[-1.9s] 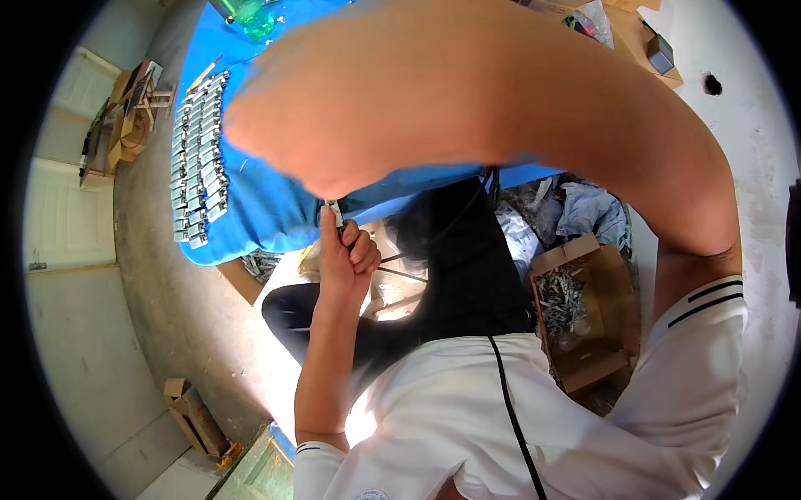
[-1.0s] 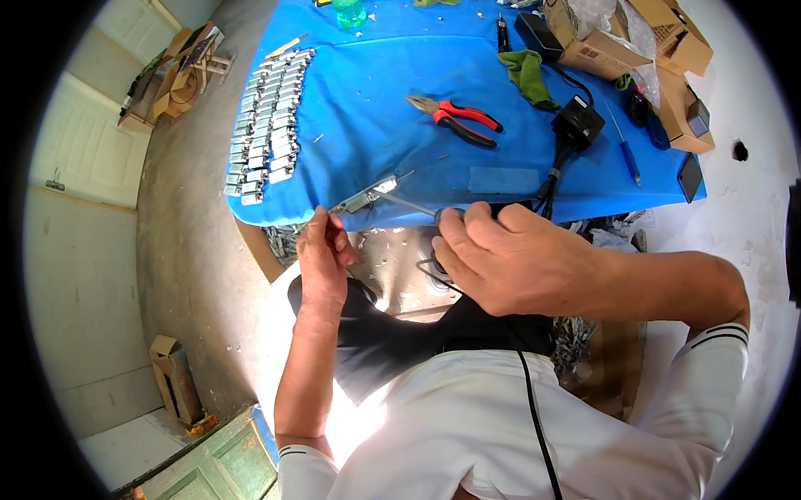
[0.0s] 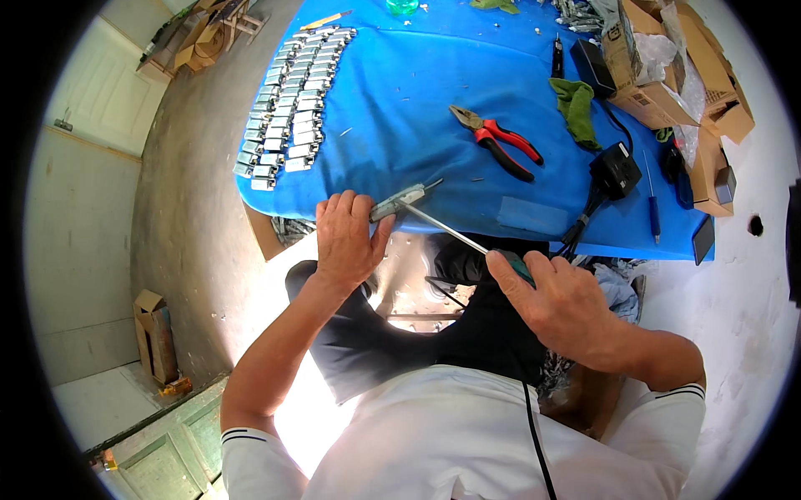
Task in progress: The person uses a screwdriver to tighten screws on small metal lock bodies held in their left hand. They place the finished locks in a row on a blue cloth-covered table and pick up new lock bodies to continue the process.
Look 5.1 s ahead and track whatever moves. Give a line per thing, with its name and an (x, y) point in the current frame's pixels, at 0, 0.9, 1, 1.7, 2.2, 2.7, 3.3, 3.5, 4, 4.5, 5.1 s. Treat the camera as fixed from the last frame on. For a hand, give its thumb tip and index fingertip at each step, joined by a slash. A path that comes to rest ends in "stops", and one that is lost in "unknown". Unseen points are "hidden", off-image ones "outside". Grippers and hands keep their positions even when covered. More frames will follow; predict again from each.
green-handled screwdriver: (479, 247) (478, 243) (480, 238) (479, 240) (472, 255) (470, 269) (469, 250) (474, 243) (482, 226) (482, 233) (468, 213)
left hand: (390, 217)/(371, 210) (392, 210)/(373, 210) (392, 210)/(373, 210) (394, 213)/(374, 213) (393, 208)/(371, 211) (396, 209)/(375, 210) (399, 211)/(378, 222) (400, 214)/(377, 225) (400, 222)/(382, 228) (404, 223)/(395, 236) (404, 219)/(403, 246)
right hand: (528, 293)/(504, 259) (518, 283)/(502, 253) (524, 277)/(503, 250) (516, 276)/(504, 243) (502, 275)/(490, 253) (498, 278)/(475, 264) (493, 285)/(491, 251) (507, 277)/(500, 245) (520, 247)/(509, 223) (517, 254)/(505, 232) (523, 236)/(498, 208)

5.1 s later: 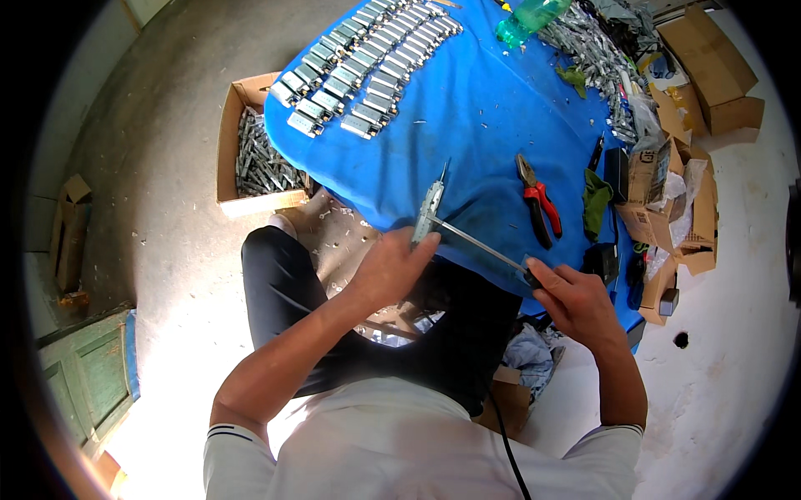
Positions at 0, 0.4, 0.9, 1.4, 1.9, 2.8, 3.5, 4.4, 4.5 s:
green-handled screwdriver: (501, 256) (503, 254) (517, 250) (503, 235) (479, 260) (480, 252) (478, 263) (493, 250) (493, 250)
silver metal lock body: (428, 211) (420, 206) (423, 218) (408, 199) (406, 196) (405, 194) (402, 201) (408, 205) (408, 205)
left hand: (436, 235)/(415, 258) (433, 231)/(411, 255) (433, 241)/(409, 268) (420, 224)/(399, 250) (417, 219)/(390, 251) (415, 215)/(388, 251) (408, 223)/(377, 253) (419, 236)/(390, 255) (419, 235)/(391, 255)
right hand: (540, 294)/(533, 264) (538, 288)/(534, 256) (556, 280)/(552, 252) (537, 268)/(529, 238) (502, 297)/(503, 266) (517, 271)/(498, 259) (511, 284)/(499, 267) (527, 283)/(522, 252) (526, 283)/(520, 253)

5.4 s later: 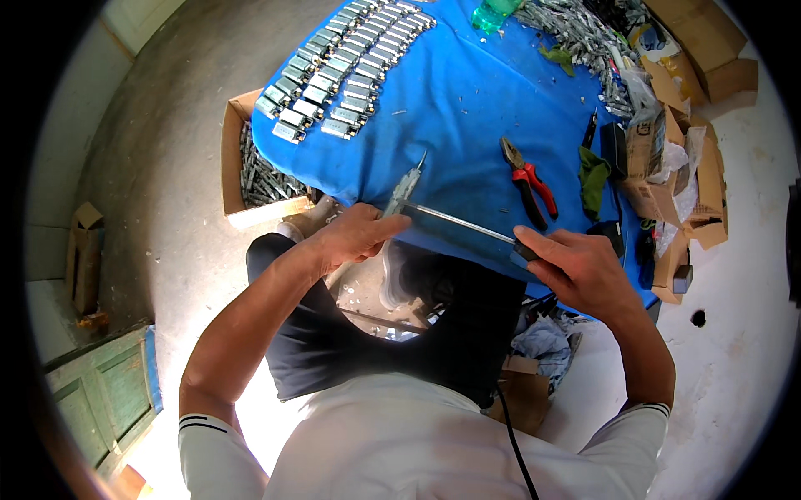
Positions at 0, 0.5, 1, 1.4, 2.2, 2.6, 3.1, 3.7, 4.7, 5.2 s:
green-handled screwdriver: (493, 234) (491, 240) (489, 233) (493, 221) (482, 238) (496, 239) (484, 229) (478, 217) (496, 232) (488, 255)
silver metal lock body: (402, 194) (401, 192) (401, 189) (392, 190) (384, 188) (388, 187) (390, 186) (385, 190) (450, 148) (452, 181)
left hand: (409, 221)/(378, 238) (409, 218)/(377, 238) (410, 217)/(376, 240) (408, 217)/(379, 241) (400, 220)/(386, 242) (403, 218)/(379, 235) (404, 216)/(380, 235) (402, 217)/(375, 236) (393, 203)/(381, 230) (395, 194)/(396, 238)
right hand: (537, 264)/(523, 233) (536, 270)/(520, 246) (536, 266)/(517, 241) (540, 249)/(516, 229) (520, 250)/(496, 245) (531, 263)/(515, 238) (526, 260)/(509, 236) (521, 246)/(497, 218) (535, 252)/(502, 240) (517, 279)/(495, 258)

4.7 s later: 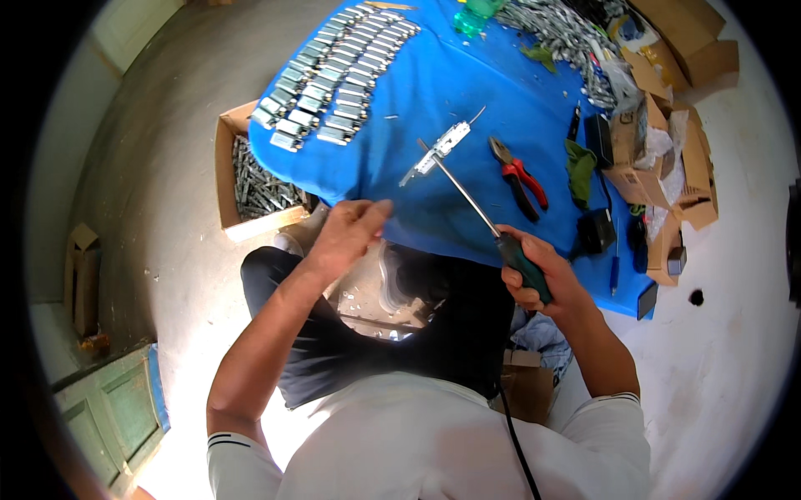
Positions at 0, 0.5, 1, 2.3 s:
green-handled screwdriver: (489, 225) (484, 248) (476, 247) (487, 255)
silver metal lock body: (441, 149) (444, 180) (443, 181) (436, 199)
left hand: (390, 204)/(380, 231) (391, 196)/(394, 239) (390, 193)/(394, 239) (392, 197)/(395, 228)
right hand: (528, 240)/(496, 233) (512, 268)/(490, 251) (492, 285)/(487, 252) (509, 287)/(498, 258)

